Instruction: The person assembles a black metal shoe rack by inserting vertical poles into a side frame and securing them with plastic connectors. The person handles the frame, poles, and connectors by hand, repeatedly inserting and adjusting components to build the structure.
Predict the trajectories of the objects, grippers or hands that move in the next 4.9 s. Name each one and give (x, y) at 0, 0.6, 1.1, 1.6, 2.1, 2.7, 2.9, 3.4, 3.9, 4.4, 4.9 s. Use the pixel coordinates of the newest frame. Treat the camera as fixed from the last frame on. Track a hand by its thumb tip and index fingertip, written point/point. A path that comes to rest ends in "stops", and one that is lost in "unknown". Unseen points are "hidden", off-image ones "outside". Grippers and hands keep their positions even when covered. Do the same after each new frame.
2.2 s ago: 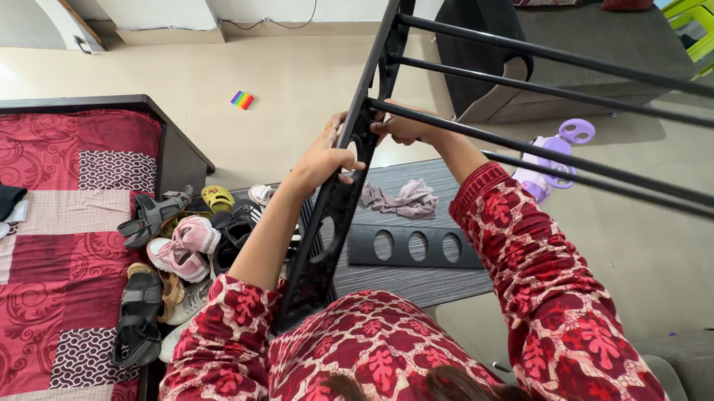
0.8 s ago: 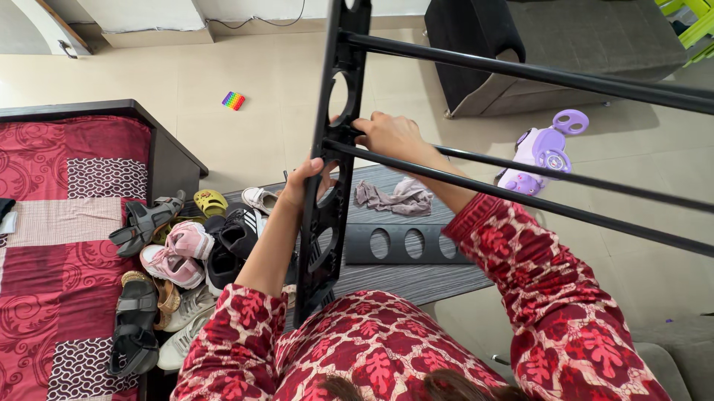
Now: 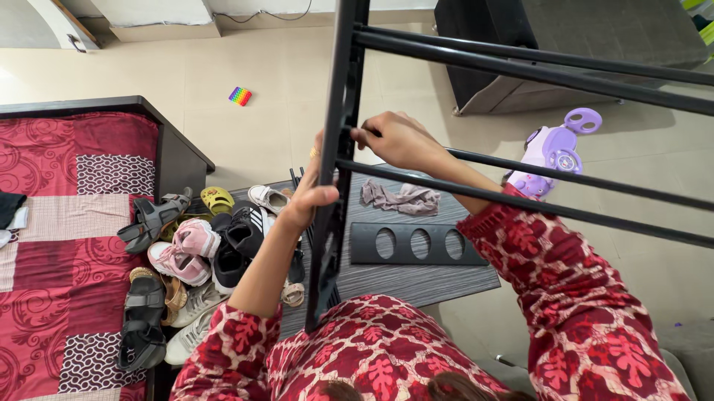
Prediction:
black shoe rack side frame with poles: (338, 156) (308, 137) (316, 136) (290, 122) (280, 116) (278, 127) (280, 135) (289, 146) (268, 163) (205, 210) (215, 257)
black metal pole: (535, 170) (516, 129) (516, 144) (516, 156) (450, 153) (441, 142) (439, 139) (432, 131) (418, 86) (277, 111) (248, 150)
left hand: (331, 195)/(340, 123) (293, 164)/(317, 128) (323, 174)/(313, 122) (270, 122)/(283, 124) (280, 130)/(284, 131) (284, 143)/(284, 141) (293, 147)/(292, 154) (283, 138)/(287, 139) (257, 134)/(259, 142) (251, 223)/(227, 225) (236, 262)/(237, 262)
right hand: (355, 130)/(366, 146) (340, 125)/(360, 123) (343, 122)/(362, 125) (354, 139)/(344, 116) (384, 195)/(368, 165) (458, 153)/(454, 148) (438, 149)/(444, 142) (342, 230)/(349, 215) (311, 244)/(315, 239) (264, 261)/(264, 250) (263, 247)/(263, 248)

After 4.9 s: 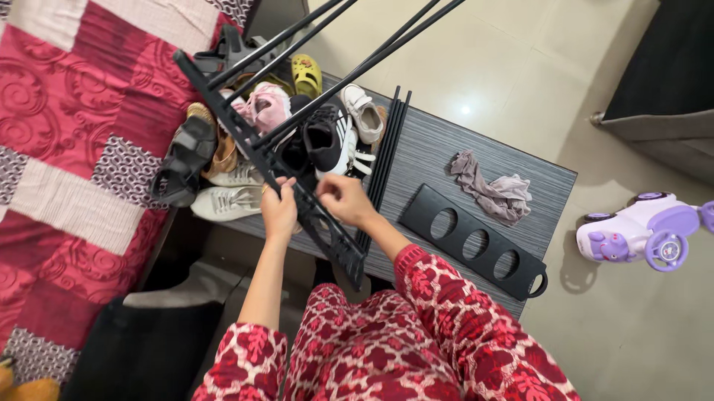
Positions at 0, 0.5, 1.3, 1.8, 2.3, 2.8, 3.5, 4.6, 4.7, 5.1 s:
black shoe rack side frame with poles: (268, 167) (267, 152) (265, 160) (272, 163) (266, 168) (268, 168) (262, 161) (263, 160) stops
black metal pole: (374, 58) (359, 81) (353, 53) (355, 57) hidden hidden hidden hidden hidden (363, 52)
black metal pole: hidden (386, 172) (412, 170) (445, 202) (439, 197) (442, 184) (431, 96) (401, 110) (404, 112) (422, 118)
left hand: (285, 183)/(285, 179) (284, 182)/(284, 176) (273, 185)/(276, 178) (279, 183)/(294, 188) (271, 189)/(288, 198) (274, 188)/(290, 197) (252, 184)/(275, 190) (259, 179)/(279, 184) (259, 179)/(280, 185) (259, 175)/(284, 180)
right hand: (325, 195)/(323, 193) (385, 185)/(390, 182) (408, 180)/(415, 178) (419, 198)/(415, 188) (410, 205)/(409, 195) (402, 199)/(403, 189) (306, 196)/(309, 184) (295, 195)/(307, 186) (295, 197)/(308, 188) (293, 195)/(313, 190)

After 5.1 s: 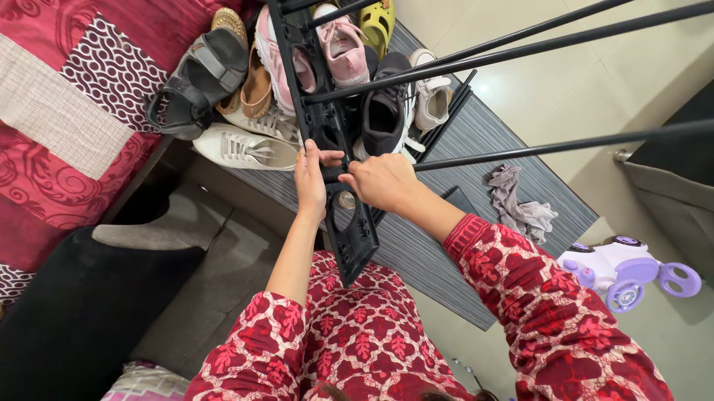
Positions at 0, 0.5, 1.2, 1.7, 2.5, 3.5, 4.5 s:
black shoe rack side frame with poles: (318, 120) (321, 118) (326, 113) (327, 114) (318, 101) (311, 126) (303, 116)
black metal pole: (491, 45) (502, 50) (428, 72) (420, 71) hidden (462, 59) (424, 63)
black metal pole: (530, 150) (554, 127) (511, 127) (491, 130) (493, 124) (520, 125) (526, 129)
black metal pole: hidden hidden hidden (406, 155) (401, 162) (472, 270) (549, 169)
left hand: (306, 142)/(329, 154) (340, 172)/(321, 152) (347, 181)/(335, 166) (349, 181)/(332, 164) (343, 175)/(329, 164) (308, 177)/(318, 191) (291, 176)/(307, 187)
right hand: (341, 180)/(362, 179) (350, 171)/(367, 169) (472, 152)/(470, 152) (396, 184)/(399, 182) (393, 172)/(402, 174) (434, 232)/(433, 215) (423, 175)/(406, 164)

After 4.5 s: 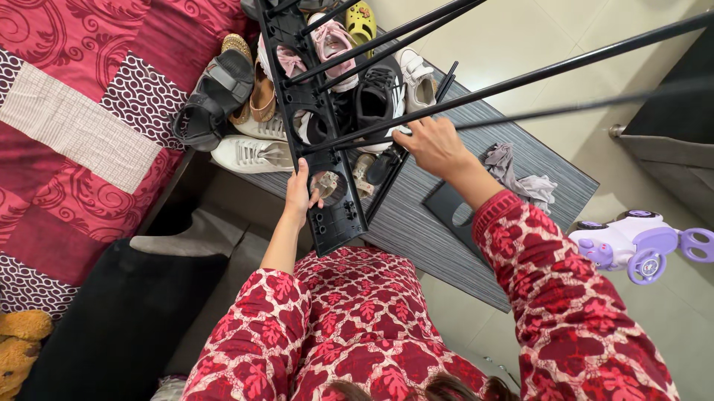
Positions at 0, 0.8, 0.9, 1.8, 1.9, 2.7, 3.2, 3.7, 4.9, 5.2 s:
black shoe rack side frame with poles: (305, 106) (299, 108) (300, 107) (312, 84) (316, 70) (492, 102) (601, 168) (619, 174) (550, 173) (578, 185)
black metal pole: (402, 45) (437, 41) (440, 40) (551, 44) (583, 21) outside outside outside outside outside
black metal pole: (502, 87) (487, 115) (490, 118) (556, 149) (583, 144) outside outside outside outside outside
black metal pole: (524, 115) (495, 65) (498, 67) (519, 162) (593, 184) (704, 306) (688, 364) (694, 394) (698, 354) (705, 378)
left hand: (299, 158)/(315, 170) (292, 165)/(312, 176) (295, 164)/(311, 175) (306, 171)/(304, 129) (310, 171)/(308, 121) (422, 196)/(451, 130) (469, 256)/(526, 198) (525, 254)/(574, 168) (499, 236)/(533, 143) (528, 256)/(559, 153)
right hand: (414, 141)/(397, 133) (373, 130)/(392, 126) (374, 132)/(389, 125) (406, 161)/(403, 152) (414, 164)/(415, 154) (511, 202)/(518, 201) (537, 193)/(564, 135) (539, 208)/(580, 136) (504, 217)/(525, 222) (525, 220)/(547, 228)

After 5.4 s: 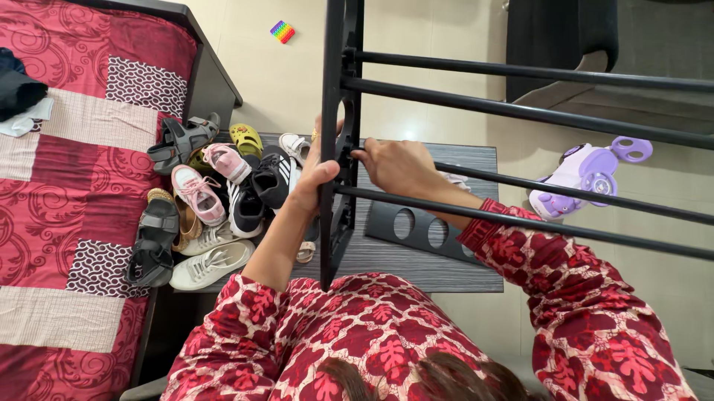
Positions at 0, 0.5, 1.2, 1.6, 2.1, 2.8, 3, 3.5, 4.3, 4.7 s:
black shoe rack side frame with poles: (340, 111) (331, 108) (306, 116) (298, 120) (305, 133) (309, 170) (314, 187) (333, 198) (359, 146) (376, 138)
black metal pole: (535, 72) (527, 58) (469, 69) (427, 80) (489, 85) hidden hidden hidden hidden hidden
black metal pole: (519, 222) (517, 211) (507, 159) (463, 157) (504, 170) (489, 100) (485, 108) (466, 175) (464, 162) (462, 156)
black metal pole: (530, 185) (528, 164) (473, 147) (446, 145) (514, 156) (471, 142) (464, 162) (444, 214) (451, 198) (458, 190)
left hand: (330, 170)/(343, 118) (323, 156)/(325, 158) (317, 145)/(313, 121) (314, 149)/(306, 121) (291, 126)/(308, 117) (305, 139)/(305, 122) (299, 152)/(309, 142) (355, 219)/(313, 153) (359, 186)/(337, 145) (375, 178)/(360, 155)
right hand: (354, 154)/(375, 161) (353, 153)/(373, 153) (347, 182)/(346, 176) (331, 169)/(336, 150) (322, 167)/(338, 161) (319, 150)/(336, 142) (326, 156)/(342, 153) (353, 163)/(361, 172) (371, 138)/(374, 144) (381, 138)/(384, 128)

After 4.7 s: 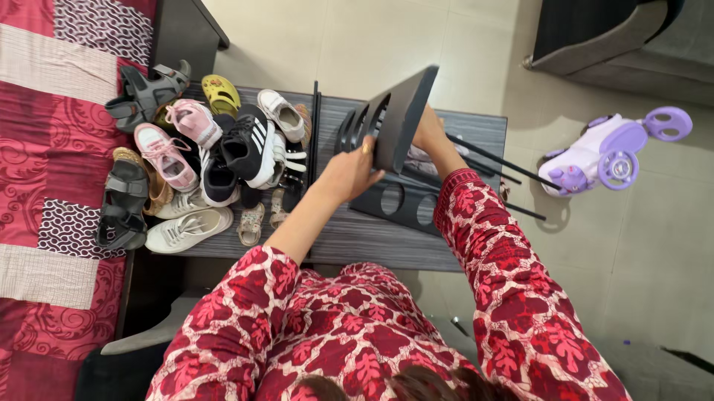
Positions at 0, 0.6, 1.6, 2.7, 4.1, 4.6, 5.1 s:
black shoe rack side frame with poles: (388, 123) (394, 108) (358, 107) (381, 109) (317, 124) (308, 104) (307, 106)
black metal pole: (485, 154) (490, 142) (384, 98) (472, 128) hidden hidden hidden
black metal pole: (474, 196) (464, 173) hidden (453, 160) hidden hidden hidden
black metal pole: (314, 162) (314, 162) (314, 165) (361, 216) (443, 187) (410, 214) (425, 220)
left hand: (382, 174)/(367, 144) (383, 153)/(378, 126) (374, 141)/(379, 123) (379, 162)/(370, 127) (284, 113)/(288, 82) (273, 91)/(280, 61) (279, 87)/(286, 58)
right hand: (394, 121)/(399, 108) (387, 190)/(385, 187) (311, 205)/(319, 200) (349, 205)/(354, 198) (416, 201)/(413, 186) (383, 200)/(372, 178) (381, 195)/(378, 175)

